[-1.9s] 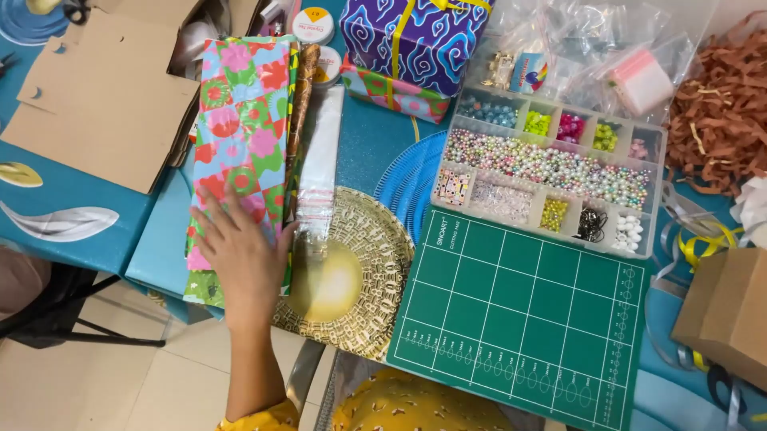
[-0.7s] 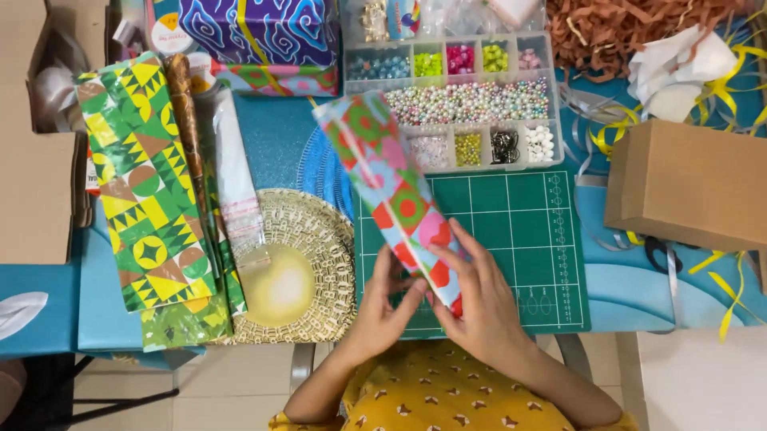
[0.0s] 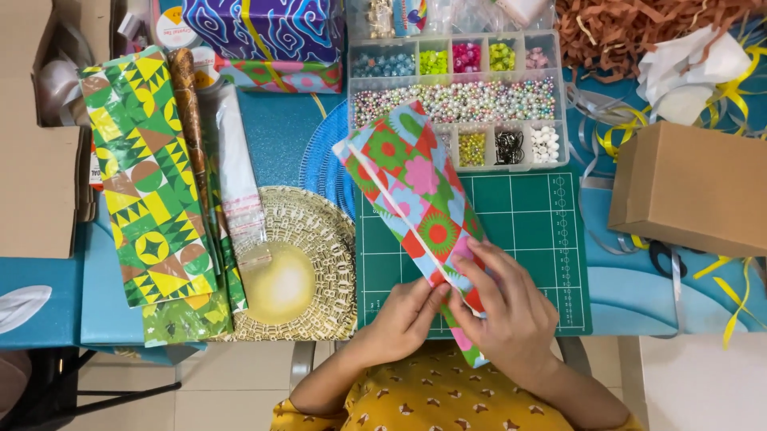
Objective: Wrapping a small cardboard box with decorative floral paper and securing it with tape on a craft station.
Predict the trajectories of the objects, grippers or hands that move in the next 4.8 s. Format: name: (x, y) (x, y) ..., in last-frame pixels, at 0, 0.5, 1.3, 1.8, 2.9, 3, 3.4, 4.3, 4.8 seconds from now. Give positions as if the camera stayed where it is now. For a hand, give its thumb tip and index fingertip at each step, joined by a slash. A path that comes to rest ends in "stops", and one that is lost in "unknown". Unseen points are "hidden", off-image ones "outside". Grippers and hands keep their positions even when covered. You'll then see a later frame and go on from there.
floral wrapping paper: (422, 221) (432, 229) (413, 210) (430, 221) (442, 241) stops
left hand: (445, 292)/(455, 284) (440, 285)/(431, 301) (464, 283)/(462, 235) (441, 267)/(440, 247) (450, 280)/(446, 275) (447, 279)/(446, 275) (446, 282)/(443, 277) (454, 279)/(440, 276) (442, 276)/(427, 286)
right hand: (459, 278)/(459, 258) (472, 274)/(481, 265) (504, 290)/(499, 240) (454, 286)/(456, 265) (466, 263)/(459, 266) (465, 262)/(458, 264) (426, 307)/(469, 264) (458, 272)/(457, 258) (457, 270)/(462, 268)

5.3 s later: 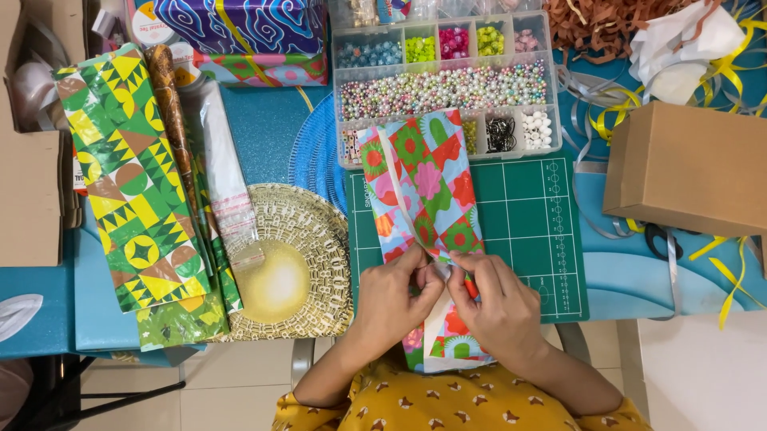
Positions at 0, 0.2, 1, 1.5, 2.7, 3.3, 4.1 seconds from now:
floral wrapping paper: (429, 237) (432, 238) (433, 255) (436, 250) (435, 239) (425, 235) (432, 238)
left hand: (431, 272)/(417, 282) (415, 264)/(401, 278) (490, 232)/(481, 221) (480, 248)/(487, 249) (465, 265)/(466, 279) (472, 294)/(449, 252) (437, 265)/(431, 258)
right hand: (457, 263)/(462, 263) (480, 254)/(486, 247) (503, 256)/(509, 243) (513, 257)/(506, 252) (497, 259)/(482, 265) (478, 267)/(471, 261) (454, 269)/(457, 253)

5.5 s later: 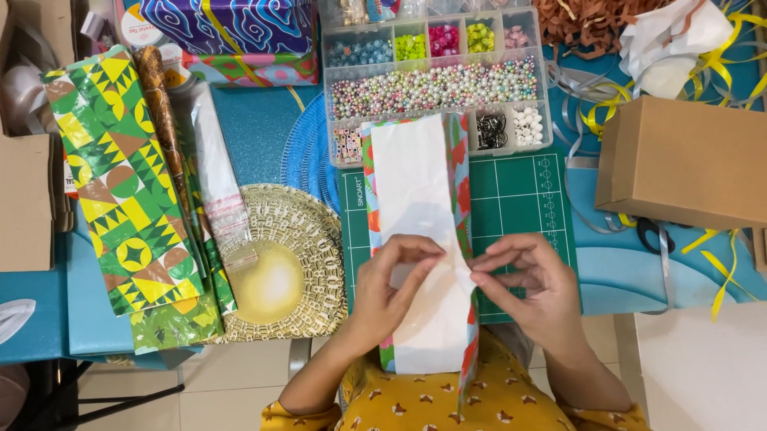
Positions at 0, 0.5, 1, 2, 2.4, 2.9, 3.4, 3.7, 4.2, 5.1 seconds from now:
floral wrapping paper: (422, 239) (450, 242) (453, 225) (442, 175) (448, 175) (460, 200) (463, 214) (474, 343) (440, 352) (424, 238)
small brown cardboard box: (688, 162) (688, 162) (688, 162) (688, 162) (688, 162) (696, 169) (563, 216) (476, 247) (443, 263) hidden
left hand: (430, 260)/(433, 250) (364, 241)/(393, 225) (381, 290)/(391, 277) (406, 347)/(429, 298) (334, 329)/(380, 282) (347, 361)/(366, 342) (360, 386)/(394, 379) outside (269, 427)/(339, 400) (313, 219)/(292, 220)
right hand: (475, 281)/(492, 251) (530, 257)/(541, 213) (548, 174)/(555, 127) (690, 248)/(719, 138) (732, 246)/outside (702, 231)/outside unknown

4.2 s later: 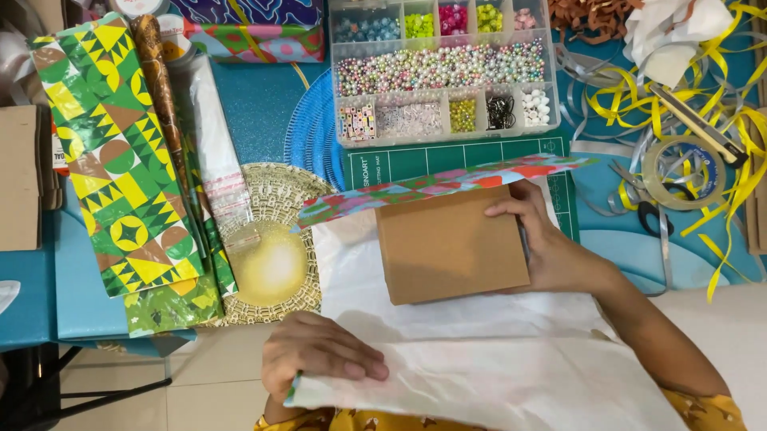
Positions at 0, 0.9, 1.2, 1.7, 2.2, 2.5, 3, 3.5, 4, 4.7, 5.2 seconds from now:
floral wrapping paper: (461, 323) (432, 220) (435, 216) (441, 214) (440, 213) (441, 216) (441, 224) (451, 221) (442, 219) (431, 230) (442, 221)
left hand: (292, 396)/(357, 373) (321, 199)/(299, 199) (346, 179)/(340, 135) (420, 191)/(407, 169) (416, 170)/(401, 167) (420, 178)/(408, 168) (397, 183)/(383, 184) (504, 317)/(461, 196) (485, 321)/(453, 193) (480, 324)/(449, 194) (479, 330)/(444, 200)
right hand: (496, 293)/(494, 208) (542, 228)/(540, 208) (556, 204)/(559, 173) (518, 166)/(528, 125) (469, 155)/(480, 152) (471, 165)/(490, 164) (477, 186)/(498, 185) (480, 186)/(502, 182) (544, 161)/(543, 148) (552, 243)/(552, 232) (469, 338)/(448, 210)

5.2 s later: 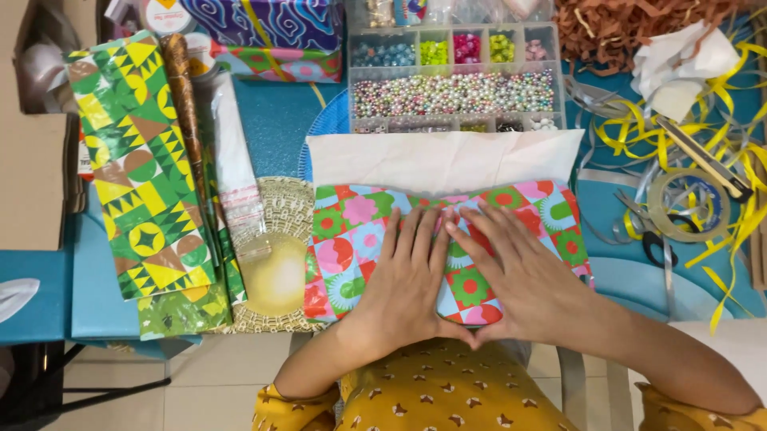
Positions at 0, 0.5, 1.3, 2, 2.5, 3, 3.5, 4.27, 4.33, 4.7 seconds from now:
left hand: (478, 346)/(448, 217) (314, 235)/(355, 205) (403, 325)/(381, 267) (474, 330)/(450, 216) (472, 331)/(473, 237) (471, 332)/(465, 218) (302, 236)/(328, 198) (487, 354)/(458, 233) (490, 346)/(461, 223) (493, 335)/(457, 211)
right hand: (467, 353)/(452, 227) (465, 328)/(438, 227) (476, 328)/(445, 227) (524, 343)/(520, 232) (572, 266)/(574, 207) (492, 342)/(479, 213) (480, 327)/(462, 218) (474, 328)/(460, 218) (475, 332)/(464, 221) (517, 281)/(510, 221)

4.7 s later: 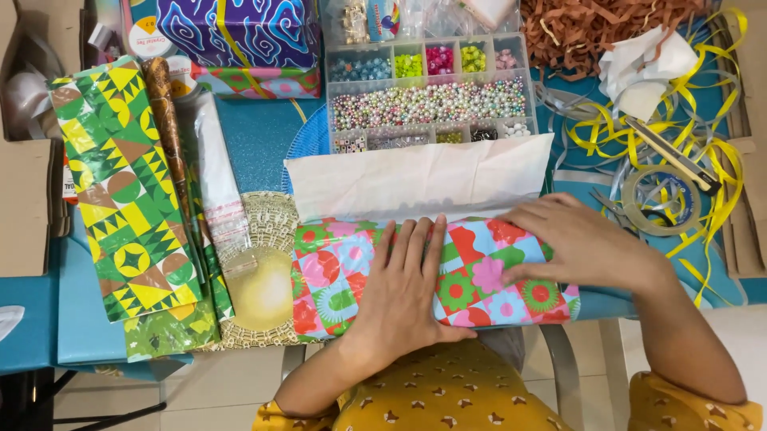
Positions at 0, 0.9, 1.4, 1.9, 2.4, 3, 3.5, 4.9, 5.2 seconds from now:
floral wrapping paper: (434, 249) (437, 261) (444, 276) (441, 269) (442, 268) (443, 253) stops
roll of tape: (662, 200) (662, 200) (662, 200) (662, 200) (662, 200) (662, 200) (662, 200) (449, 245) (451, 249)
left hand: (482, 338)/(439, 218) (469, 337)/(440, 221) (470, 334)/(437, 239) (477, 320)/(425, 255) (476, 325)/(435, 277) (472, 316)/(440, 235) (475, 307)/(442, 234) (481, 320)/(429, 211) (487, 316)/(462, 212)
right hand: (502, 284)/(493, 225) (426, 177)/(427, 168) (453, 236)/(449, 235) (450, 245)/(443, 241) (456, 257)/(445, 252) (452, 276)/(446, 251) (477, 295)/(467, 267) (467, 291)/(467, 278) (470, 294)/(469, 276)

